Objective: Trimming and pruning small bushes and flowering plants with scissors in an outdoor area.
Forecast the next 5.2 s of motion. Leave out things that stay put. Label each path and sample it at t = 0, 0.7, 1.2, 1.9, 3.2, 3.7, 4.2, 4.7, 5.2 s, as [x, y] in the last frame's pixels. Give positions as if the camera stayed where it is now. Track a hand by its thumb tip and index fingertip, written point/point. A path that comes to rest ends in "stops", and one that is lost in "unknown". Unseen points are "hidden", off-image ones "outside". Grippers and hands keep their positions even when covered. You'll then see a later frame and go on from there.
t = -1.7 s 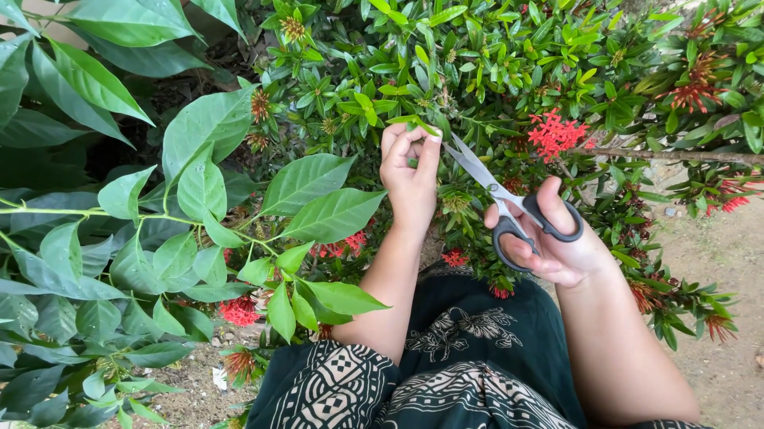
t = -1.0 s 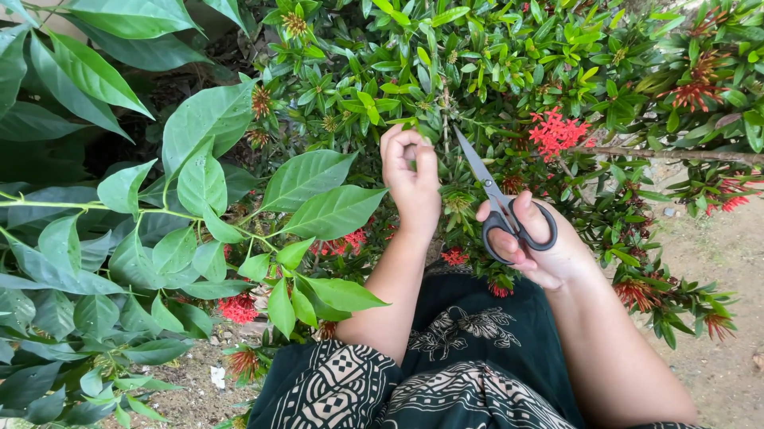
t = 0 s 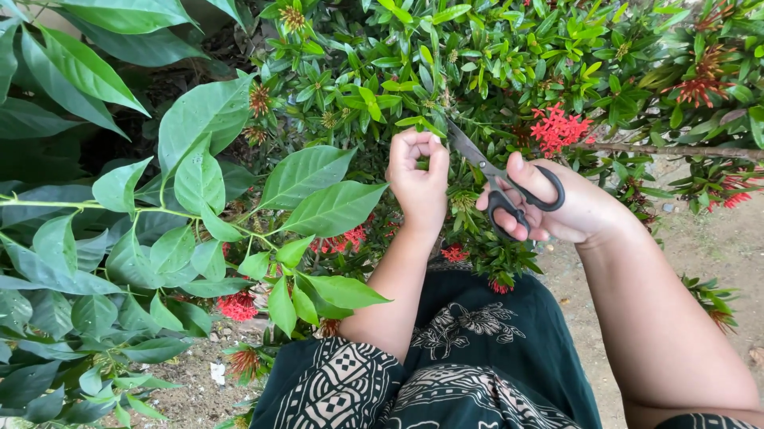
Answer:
black-handled scissors: [501, 181] [493, 192] [503, 177] [496, 171] [607, 165] [572, 171] [537, 165] [476, 162] [464, 141]
left hand: [438, 141]/[428, 137] [419, 134]/[426, 129] [439, 132]/[436, 135] [448, 133]/[444, 136] [411, 124]/[415, 127] [458, 124]/[452, 107] [414, 97]/[404, 72] [404, 95]/[399, 81] [402, 94]/[410, 85]
right hand: [520, 155]/[486, 207] [492, 193]/[482, 214] [540, 145]/[484, 204] [519, 140]/[473, 190] [582, 188]/[568, 173] [566, 207]/[575, 169] [534, 217]/[533, 173] [480, 193]/[473, 158] [474, 165]/[462, 131]

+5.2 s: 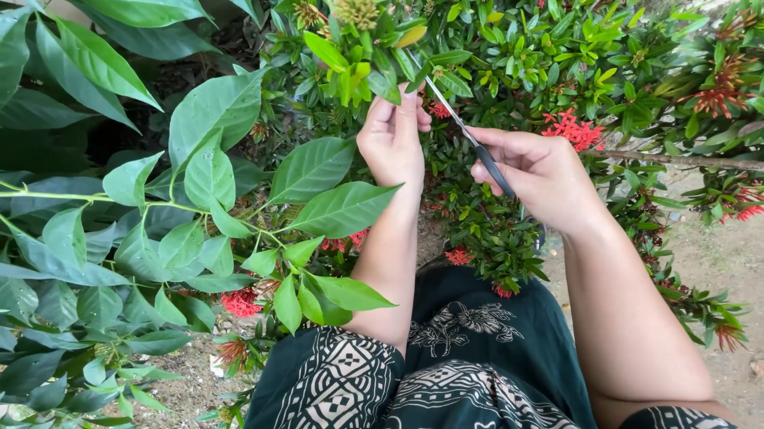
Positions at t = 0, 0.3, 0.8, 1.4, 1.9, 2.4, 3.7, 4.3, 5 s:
black-handled scissors: [472, 141] [484, 149] [593, 160] [603, 207] [572, 172] [552, 157] [535, 125] [528, 127] [505, 165]
left hand: [408, 92]/[416, 83] [406, 101]/[421, 111] [453, 148]/[461, 148] [492, 164]/[489, 144] [471, 123]/[468, 125] [504, 108]/[500, 107] [503, 96]/[501, 95] [481, 89]/[468, 97] [470, 109]/[466, 100]
right hand: [481, 165]/[469, 130] [493, 179]/[480, 146] [593, 189]/[580, 162] [607, 233]/[585, 202] [587, 190]/[557, 177] [554, 167]/[539, 170] [535, 140]/[524, 132] [528, 141]/[513, 137] [506, 169]/[490, 175]

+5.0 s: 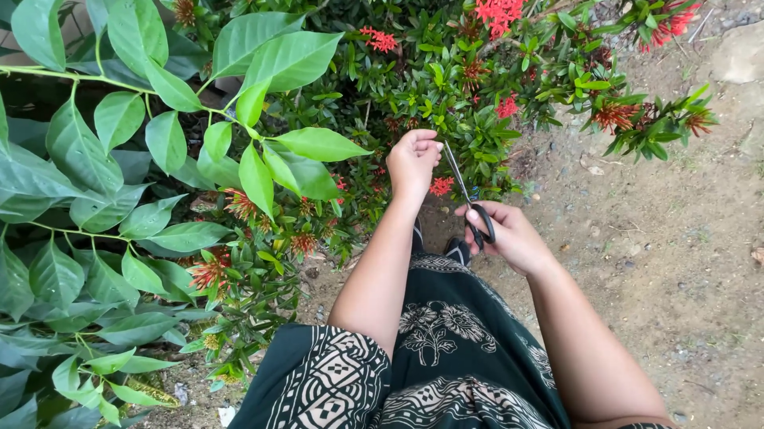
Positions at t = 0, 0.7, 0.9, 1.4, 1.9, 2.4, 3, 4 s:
black-handled scissors: [470, 207] [474, 206] [489, 216] [539, 221] [540, 226] [564, 188] [530, 184] [555, 80]
left hand: [439, 143]/[435, 133] [437, 135]/[436, 134] [434, 132]/[434, 151] [425, 140]/[425, 149] [420, 136]/[426, 150] [432, 120]/[429, 112] [410, 144]/[404, 142] [484, 55]/[455, 42]
right hand: [470, 213]/[457, 214] [471, 218]/[462, 213] [486, 237]/[478, 220] [527, 244]/[524, 218] [532, 248]/[525, 220] [562, 209]/[548, 187] [534, 207]/[522, 186] [563, 120]/[560, 81]

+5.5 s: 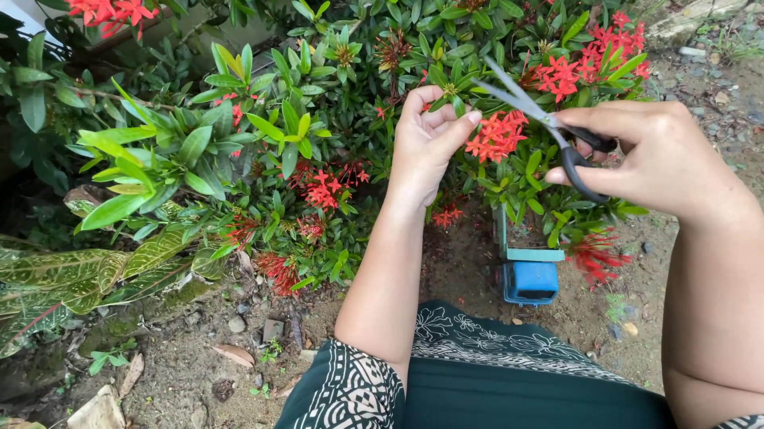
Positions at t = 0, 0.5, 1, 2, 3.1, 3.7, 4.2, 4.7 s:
black-handled scissors: [554, 126] [523, 129] [578, 120] [567, 137] [563, 152] [553, 155] [555, 140] [536, 161]
left hand: [472, 117]/[450, 93] [477, 118]/[453, 93] [471, 117]/[450, 89] [461, 120]/[442, 96] [488, 143]/[459, 132] [458, 125]/[447, 144] [447, 124]/[435, 119] [427, 153]/[386, 128]
right hand: [553, 178]/[555, 119] [544, 159]/[528, 119] [572, 179]/[570, 123] [573, 185]/[567, 138] [562, 200]/[573, 153] [550, 205]/[572, 169] [548, 187]/[565, 137] [542, 212]/[541, 148]

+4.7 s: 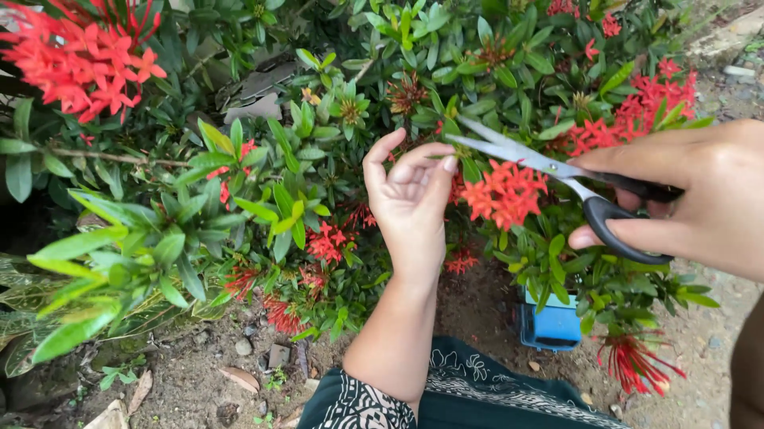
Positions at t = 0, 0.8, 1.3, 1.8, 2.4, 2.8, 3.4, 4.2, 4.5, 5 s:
black-handled scissors: [568, 176] [500, 199] [487, 276] [562, 276] [519, 333] [505, 342] [526, 396] [542, 371] [556, 355] [566, 302]
left hand: [447, 162]/[402, 132] [425, 166]/[414, 133] [483, 200]/[496, 175] [445, 345]/[475, 329] [378, 187]/[392, 186] [349, 204]/[361, 196] [410, 242]/[412, 237] [431, 258]/[424, 253] [440, 270]/[430, 266] [440, 297]/[431, 257]
right hand: [572, 234]/[575, 162] [501, 246]/[520, 200] [475, 282]/[477, 254] [539, 304]/[538, 270] [503, 369]/[495, 315] [493, 388]/[479, 333] outside/[506, 386] [538, 401]/[540, 396] [546, 389]/[546, 381] [568, 326]/[568, 336]

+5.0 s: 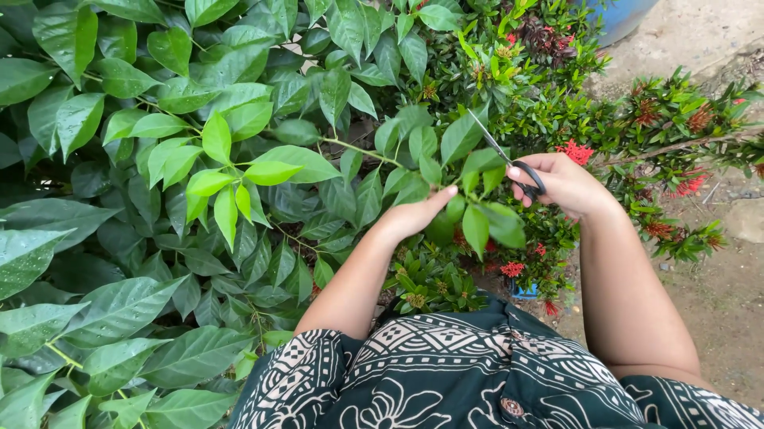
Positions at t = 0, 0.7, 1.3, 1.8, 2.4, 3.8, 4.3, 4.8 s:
black-handled scissors: [509, 162] [500, 180] [499, 174] [500, 170] [497, 191] [496, 173] [497, 172] [498, 196]
left hand: [450, 186]/[443, 180] [499, 132]/[488, 118] [491, 131]/[485, 122] [481, 103]/[478, 101] [450, 149]/[442, 140] [464, 123]/[469, 103] [461, 114]/[465, 98] [449, 159]/[434, 146]
right hand: [510, 171]/[513, 186] [504, 192]/[496, 193] [498, 188]/[492, 176] [501, 189]/[494, 178] [503, 209]/[492, 202] [498, 191]/[490, 178] [498, 192]/[490, 182] [503, 214]/[491, 205]

